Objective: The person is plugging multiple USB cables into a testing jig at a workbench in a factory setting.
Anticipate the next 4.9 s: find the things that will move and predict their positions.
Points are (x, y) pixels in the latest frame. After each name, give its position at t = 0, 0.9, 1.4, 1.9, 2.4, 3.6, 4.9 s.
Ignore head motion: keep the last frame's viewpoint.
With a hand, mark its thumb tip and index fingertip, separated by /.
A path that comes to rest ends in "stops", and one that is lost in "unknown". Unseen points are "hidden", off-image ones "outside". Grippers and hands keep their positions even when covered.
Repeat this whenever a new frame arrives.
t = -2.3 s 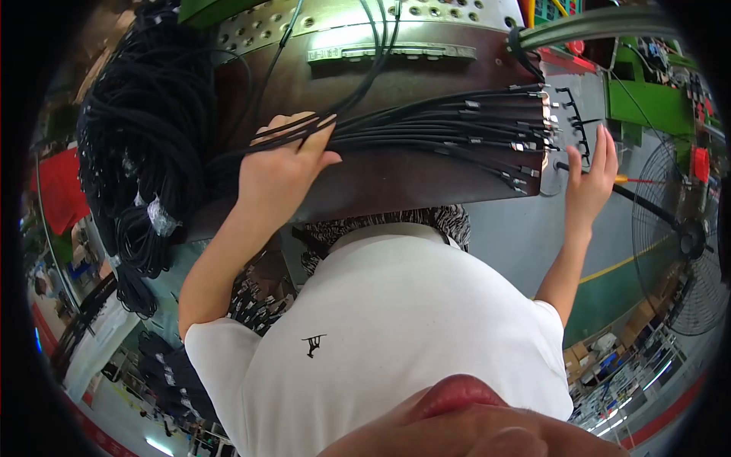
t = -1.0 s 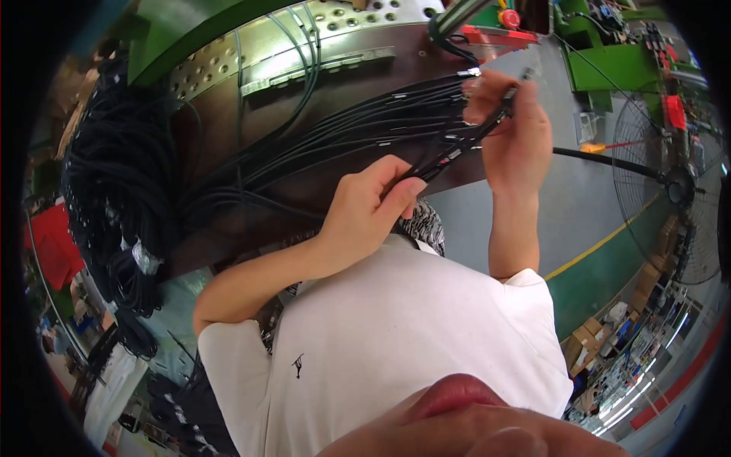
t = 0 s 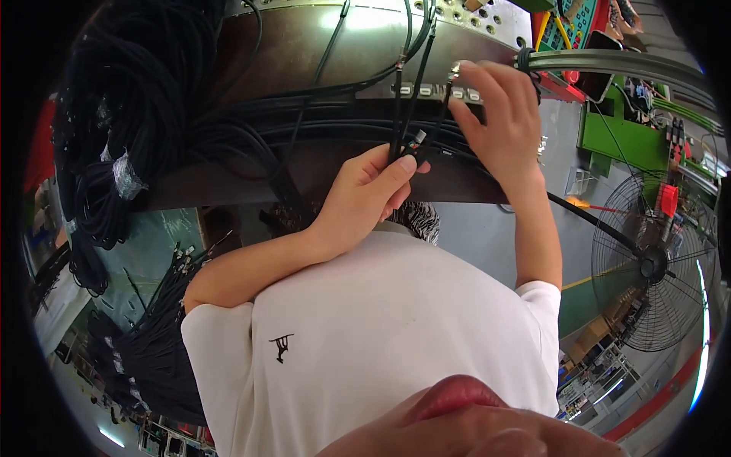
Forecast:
slotted metal jig bar: (434, 91) (414, 94) (417, 98) (427, 104) (420, 99) (424, 105) (427, 106)
bunch of black USB cables: (371, 80) (371, 80) (371, 80) (371, 80) (371, 80) (397, 61) hidden
bunch of black USB cables: (400, 143) (389, 163) (376, 190) (405, 190) (424, 174) (423, 184) (420, 187)
left hand: (412, 158)/(424, 171) (397, 155)/(415, 182) (376, 211)/(407, 236) (402, 210)/(419, 227) (415, 178)/(434, 177) outside (191, 81)/(220, 83)
right hand: (456, 94)/(460, 67) (426, 121)/(412, 105) (432, 105)/(435, 97) (444, 88)/(448, 75) (460, 109)/(462, 99) (476, 117)/(480, 108) (457, 118)/(477, 121)

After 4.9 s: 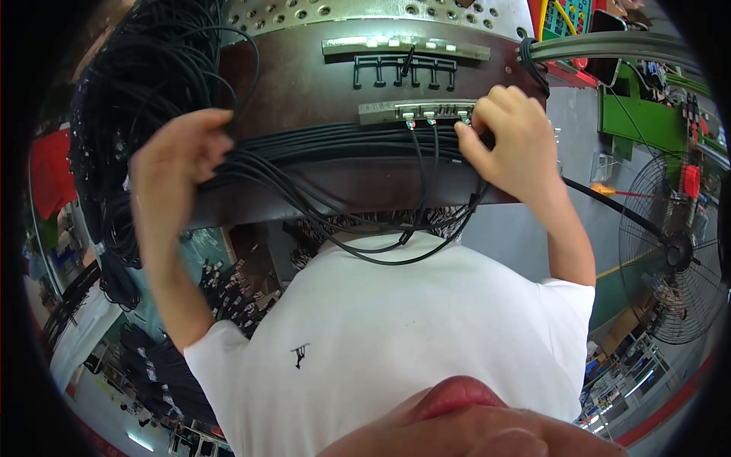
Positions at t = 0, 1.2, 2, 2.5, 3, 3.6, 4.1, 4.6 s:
bunch of black USB cables: (432, 194) (363, 45) (390, 46) (387, 42) (384, 38) (386, 35) (375, 60) (375, 60)
left hand: (189, 123)/(218, 117) outside outside outside outside outside (293, 105)/(308, 58) (266, 221)/(264, 212)
right hand: (460, 119)/(481, 121) outside outside outside outside outside (549, 73)/(550, 52) (479, 192)/(481, 180)

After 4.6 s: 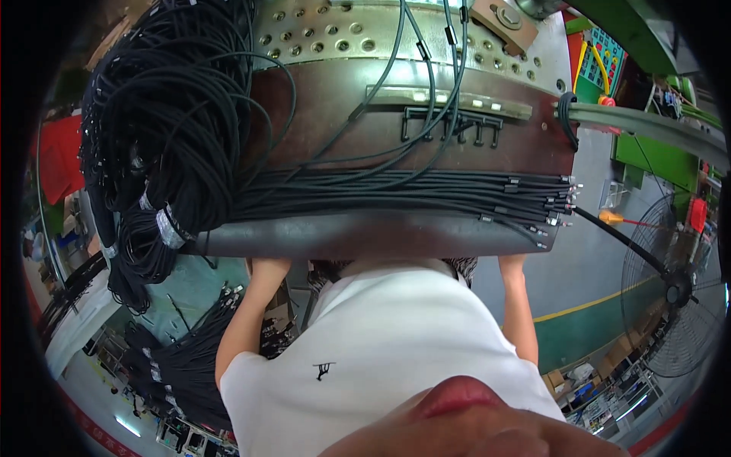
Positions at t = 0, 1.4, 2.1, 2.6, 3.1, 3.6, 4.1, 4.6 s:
slotted metal jig bar: (450, 99) (450, 99) (450, 99) (450, 99) (450, 99) (448, 89) (470, 145) (455, 156)
bunch of black USB cables: hidden (483, 203) (497, 204) (541, 220) (489, 203) (451, 198) (454, 202) (421, 231)
black plastic comb-shaped runner: (451, 123) (591, 166) hidden hidden hidden hidden hidden hidden
left hand: (286, 237)/(284, 228) (360, 190)/(368, 151) (335, 197)/(335, 170) (547, 232)/(532, 233) (480, 212)/(486, 200) (453, 197)/(470, 207) (450, 203)/(467, 215) (416, 228)/(433, 230)
right hand: (496, 228)/(500, 216) (579, 159)/(588, 154) (491, 227)/(490, 213) (512, 243)/(513, 228) (516, 180)/(489, 167) (489, 112)/(495, 85) (475, 149)/(491, 138) (481, 146)/(488, 142)

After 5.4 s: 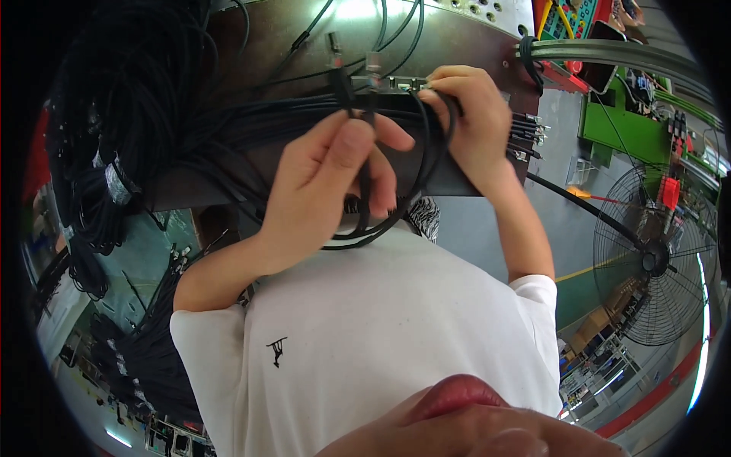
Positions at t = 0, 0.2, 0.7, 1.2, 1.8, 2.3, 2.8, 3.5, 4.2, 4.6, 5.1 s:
slotted metal jig bar: hidden hidden hidden hidden hidden hidden hidden outside (387, 9) stops
slotted metal jig bar: (409, 85) (411, 83) (422, 87) (425, 87) (428, 91) (428, 89) (434, 89) (434, 89) (435, 88) hidden hidden
bunch of black USB cables: (377, 40) (377, 40) (377, 40) (377, 40) (377, 40) (377, 40) (374, 23) (372, 14) hidden hidden hidden
bunch of black USB cables: (371, 171) (388, 171) (423, 169) (428, 162) (449, 148) (438, 163) (442, 165) (442, 165) (420, 169) (352, 21) (352, 19)
left hand: (355, 114)/(397, 143) (387, 117)/(420, 155) (416, 116)/(431, 97) (392, 62)/(427, 92) (455, 175)/(444, 192) (367, 89)/(402, 70) outside outside (197, 66)/(218, 81) outside outside
right hand: (432, 89)/(440, 84) (429, 87)/(437, 81) (469, 100)/(470, 91) (464, 101)/(468, 91) (489, 102)/(496, 93) (481, 102)/(488, 96) (471, 20)/outside outside (444, 106)/(446, 81) outside outside

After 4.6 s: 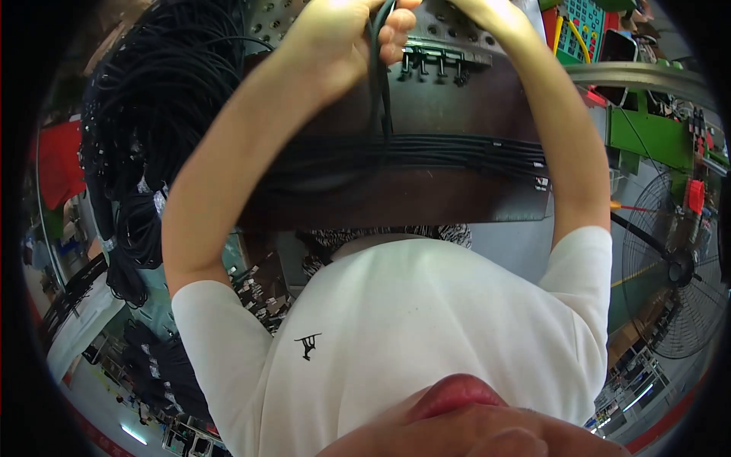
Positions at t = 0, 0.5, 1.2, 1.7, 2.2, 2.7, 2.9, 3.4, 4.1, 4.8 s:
bunch of black USB cables: (379, 63) (377, 57) (390, 54) (340, 78) stops
bunch of black USB cables: hidden hidden hidden hidden hidden hidden hidden hidden (476, 161) (533, 168)
black plastic comb-shaped runner: (432, 64) (432, 64) (432, 64) (432, 64) (432, 64) (432, 64) (432, 64) (408, 63) (529, 73) hidden
left hand: outside outside outside (315, 269)/(325, 249) (284, 219)/(284, 210) (281, 212)/(279, 202) (322, 246)/(318, 228) (411, 183)/(384, 109) (372, 162)/(382, 120) (534, 177)/(518, 170)
right hand: outside outside outside (596, 181)/(600, 171) (486, 203)/(488, 195) (490, 197)/(491, 189) (542, 193)/(544, 184) (416, 77)/(423, 36) (516, 60)/(528, 69) (550, 204)/(543, 192)

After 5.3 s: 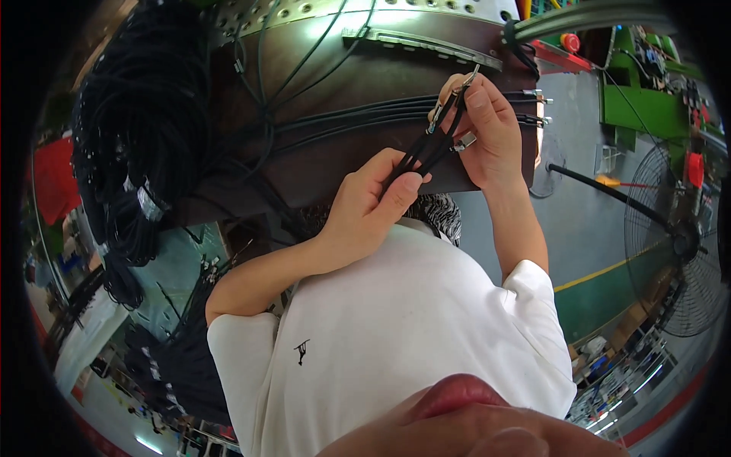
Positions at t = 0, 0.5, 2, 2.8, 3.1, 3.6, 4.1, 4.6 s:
slotted metal jig bar: (423, 46) (423, 46) (400, 91) (387, 89) (394, 92) (393, 89) (396, 92) (397, 96)
bunch of black USB cables: (299, 59) (299, 59) (299, 59) (299, 59) (299, 59) (299, 59) (299, 59) (321, 50)
bunch of black USB cables: (417, 158) (357, 142) (363, 151) (375, 167) (393, 167) (407, 166) (439, 176) (427, 168)
left hand: (414, 173)/(420, 177) (366, 153)/(375, 154) (345, 142)/(379, 139) (359, 142)/(395, 174) (374, 145)/(412, 152) (400, 132)/(431, 163) (400, 142)/(419, 119) outside
right hand: (469, 90)/(456, 103) (417, 102)/(423, 99) (398, 114)/(378, 105) (411, 90)/(406, 79) (437, 90)/(437, 78) (439, 96)/(440, 88) (452, 101)/(451, 92) (452, 103)/(455, 93)

